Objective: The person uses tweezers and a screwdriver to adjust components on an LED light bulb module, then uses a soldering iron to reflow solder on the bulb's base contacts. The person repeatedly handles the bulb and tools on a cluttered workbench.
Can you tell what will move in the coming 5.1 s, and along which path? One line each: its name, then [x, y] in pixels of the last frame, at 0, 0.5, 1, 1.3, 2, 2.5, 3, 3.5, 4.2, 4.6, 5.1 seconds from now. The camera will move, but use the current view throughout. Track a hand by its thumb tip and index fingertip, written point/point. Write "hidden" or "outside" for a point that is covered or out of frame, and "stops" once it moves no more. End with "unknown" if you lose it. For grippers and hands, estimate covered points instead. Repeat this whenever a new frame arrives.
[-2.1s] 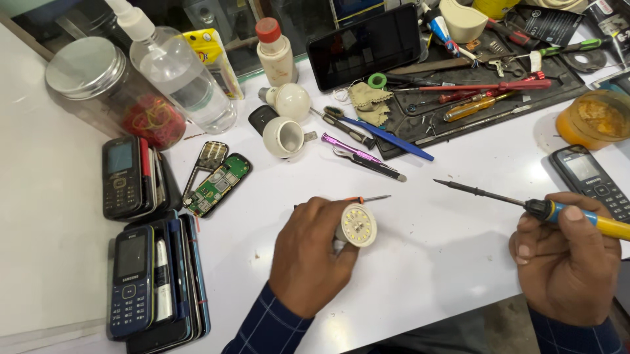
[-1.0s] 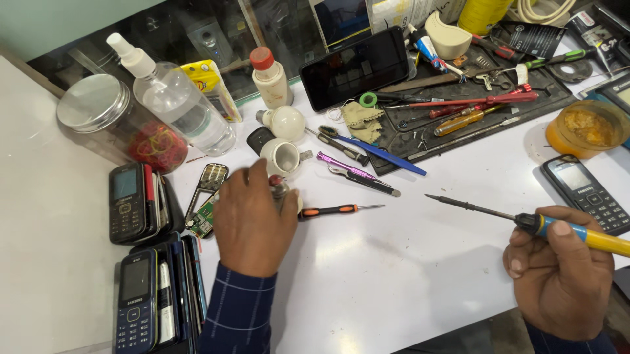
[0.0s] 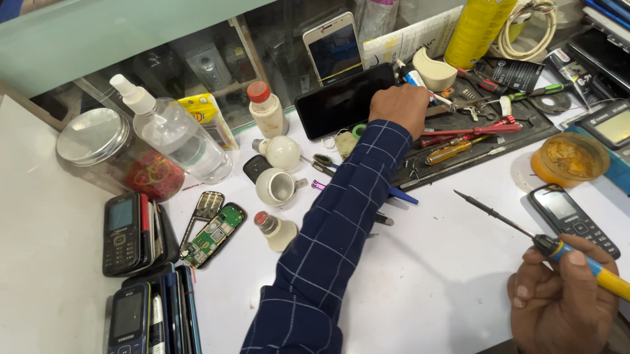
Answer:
soldering iron with blue and yellow handle: [550, 247] [547, 245] [550, 280] [512, 291] [511, 307] [499, 316] [510, 282] [507, 312] [504, 324] [501, 329] [492, 345]
flat metal file: [455, 106] [429, 138] [389, 268] [374, 274] [361, 273] [365, 271] [364, 273] [368, 271] [371, 271] stops
left hand: [410, 112]/[414, 108] [398, 143]/[391, 132] [395, 278]/[379, 277] [385, 300]/[363, 291] [383, 297]/[369, 308] [385, 298]/[370, 310] [378, 301]/[364, 311] [383, 300]/[368, 312] [384, 301]/[369, 311] [384, 301]/[369, 311] [372, 310]/[358, 317]
right hand: [576, 257]/[566, 249] [572, 259]/[563, 245] [574, 284]/[564, 266] [530, 297]/[532, 268] [518, 326]/[518, 320] [516, 311]/[525, 315] [508, 287]/[520, 279] [497, 304]/[507, 294] [508, 312]/[506, 304] [500, 318]/[503, 311] [488, 332]/[494, 320]

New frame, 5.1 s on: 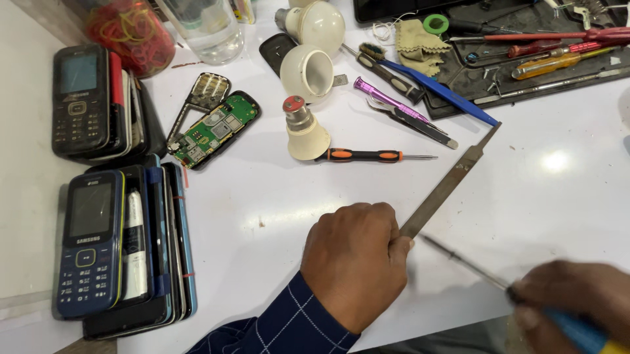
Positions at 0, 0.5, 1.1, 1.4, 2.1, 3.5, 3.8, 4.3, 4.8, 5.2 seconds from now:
cream LED bulb body with red-tipped metal base: [305, 130] [305, 130] [305, 130] [305, 130] [305, 130] [305, 130] [302, 128] [350, 135] [431, 164] [418, 185]
soldering iron with blue and yellow handle: [525, 297] [522, 305] [557, 247] [551, 249] [570, 235] [588, 178] [550, 125] [598, 116] [603, 161] outside
flat metal file: [441, 192] [440, 193] [440, 194] [439, 195] [444, 191] [451, 181] stops
left hand: [406, 245]/[386, 250] [403, 249]/[383, 256] [399, 251]/[382, 258] [400, 248]/[383, 257] [402, 245]/[406, 235] [358, 185]/[327, 169] [324, 127]/[285, 103] [377, 152]/[351, 122] [465, 184]/[454, 137] [457, 201]/[443, 150]
right hand: [523, 283]/[534, 273] [522, 293]/[533, 282] [540, 265]/[543, 252] [554, 249]/[559, 236] [563, 240]/[568, 241] [604, 182]/[590, 180] [582, 125]/[558, 120] [625, 87]/[579, 110] outside/[590, 167] outside/[628, 255]

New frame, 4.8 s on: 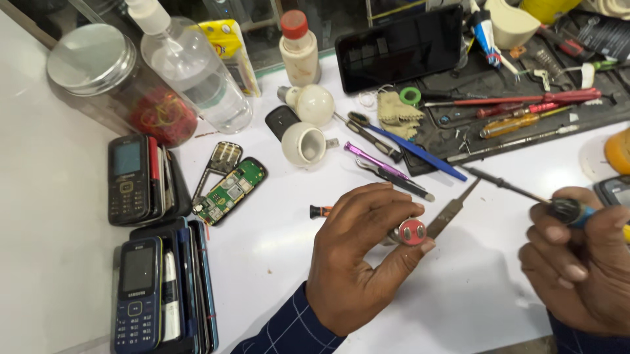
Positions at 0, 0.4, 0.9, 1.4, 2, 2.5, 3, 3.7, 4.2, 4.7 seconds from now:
cream LED bulb body with red-tipped metal base: [402, 232] [395, 244] [408, 256] [408, 257] [408, 259] stops
soldering iron with blue and yellow handle: [567, 210] [610, 296] [604, 323] [604, 325] [605, 326] [601, 326] [599, 325] [604, 310] [602, 291] [599, 316]
left hand: [428, 249]/[417, 212] [426, 260]/[414, 215] [441, 277]/[429, 236] [438, 276]/[429, 232] [438, 279]/[429, 237] [438, 276]/[427, 235] [436, 276]/[426, 235] [437, 277]/[426, 238] [439, 280]/[426, 243] [439, 280]/[419, 240]
right hand: [614, 209]/[557, 216] [617, 299]/[604, 293] [598, 328]/[598, 295] [599, 333]/[598, 308] [563, 314]/[569, 308] [578, 329]/[577, 310] [608, 344]/[596, 304] [627, 320]/[599, 290] outside/[586, 282] [629, 316]/[592, 295]

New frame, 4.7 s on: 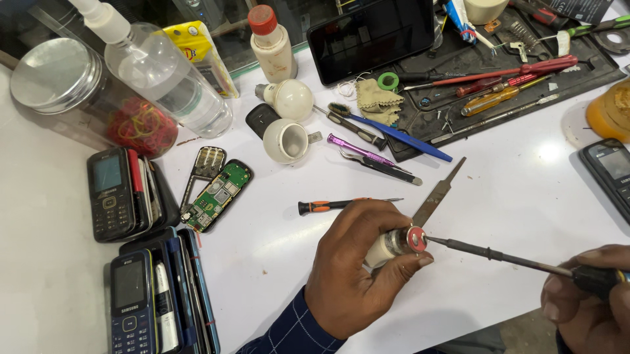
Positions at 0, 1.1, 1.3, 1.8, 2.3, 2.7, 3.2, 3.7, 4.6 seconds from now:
cream LED bulb body with red-tipped metal base: [395, 246] [389, 253] [389, 252] [349, 227] [366, 212] [379, 217] [388, 229] [390, 228] [380, 214]
soldering iron with blue and yellow handle: [594, 280] [585, 303] [587, 305] [600, 284] [570, 277] [548, 292] [540, 291] [531, 295] [607, 246]
left hand: [430, 262]/[407, 224] [405, 251]/[393, 235] [403, 252]/[392, 234] [349, 208]/[370, 213] [324, 190]/[362, 196] [335, 195]/[373, 193] [346, 201]/[381, 204] [351, 202]/[384, 205] [348, 207]/[363, 214]
right hand: [622, 278]/[586, 260] [604, 304]/[582, 279] [573, 283]/[551, 304] [567, 275]/[537, 284] [556, 265]/[527, 278] [541, 262]/[528, 288] [551, 264]/[533, 267] [520, 299]/[527, 262] [598, 264]/[568, 264]

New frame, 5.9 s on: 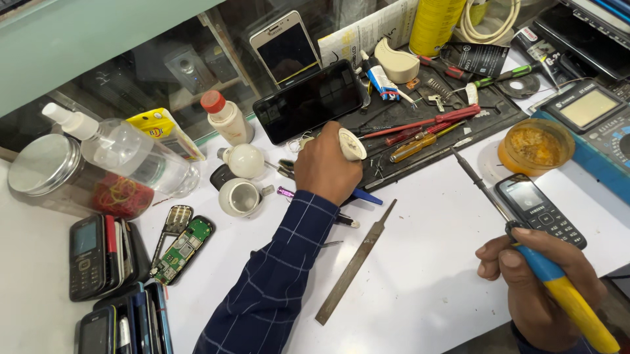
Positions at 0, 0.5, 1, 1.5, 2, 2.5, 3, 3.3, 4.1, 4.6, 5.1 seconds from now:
cream LED bulb body with red-tipped metal base: [348, 145] [339, 137] [321, 153] [330, 227] [426, 206] [385, 244] [376, 246] [374, 246] [395, 241] [366, 232] [375, 247]
soldering iron with blue and yellow handle: [518, 232] [518, 235] [523, 231] [546, 234] outside outside outside outside hidden hidden hidden
orange and black precision screwdriver: [326, 245] [326, 245] [326, 245] [406, 242] [533, 237] [620, 165] [605, 162] [605, 162] [566, 240] [548, 255] [539, 249]
left hand: [352, 159]/[341, 140] [356, 143]/[342, 133] [333, 163]/[324, 151] [339, 240]/[329, 220] [480, 214]/[463, 199] [425, 268]/[404, 239] [387, 275]/[388, 241] [384, 275]/[388, 240] [408, 267]/[390, 222] [368, 246]/[356, 195] [378, 275]/[374, 231]
right hand: [509, 250]/[520, 227] [510, 253]/[521, 229] [518, 252]/[534, 228] [533, 255]/[548, 230] [563, 267]/outside [623, 171]/[627, 170] [604, 173]/outside [606, 181]/outside [618, 261]/[597, 258] [599, 276]/[587, 283] [581, 271]/[568, 271]

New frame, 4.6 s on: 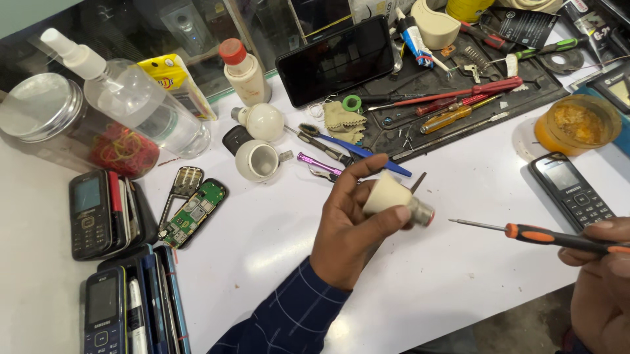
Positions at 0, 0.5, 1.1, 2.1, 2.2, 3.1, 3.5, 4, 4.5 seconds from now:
cream LED bulb body with red-tipped metal base: [397, 202] [406, 218] [407, 223] [399, 219] [399, 219] [410, 227] [412, 230] [409, 225] [416, 223]
soldering iron with blue and yellow handle: hidden hidden [626, 155] [625, 157] [627, 158] outside outside hidden hidden
orange and black precision screwdriver: [556, 239] [551, 232] [540, 235] [543, 238] [544, 241] outside outside outside [577, 215]
left hand: [401, 216]/[385, 163] [411, 246]/[404, 201] [412, 252]/[409, 204] [406, 246]/[403, 199] [405, 246]/[402, 201] [431, 252]/[407, 211] [432, 253]/[411, 214] [428, 247]/[414, 204] [437, 247]/[426, 205]
right hand: [617, 259]/[605, 265] [606, 253]/[593, 253] [592, 251]/[584, 247] [586, 251]/[583, 247] [588, 254]/[586, 250] outside outside outside outside/[613, 235]

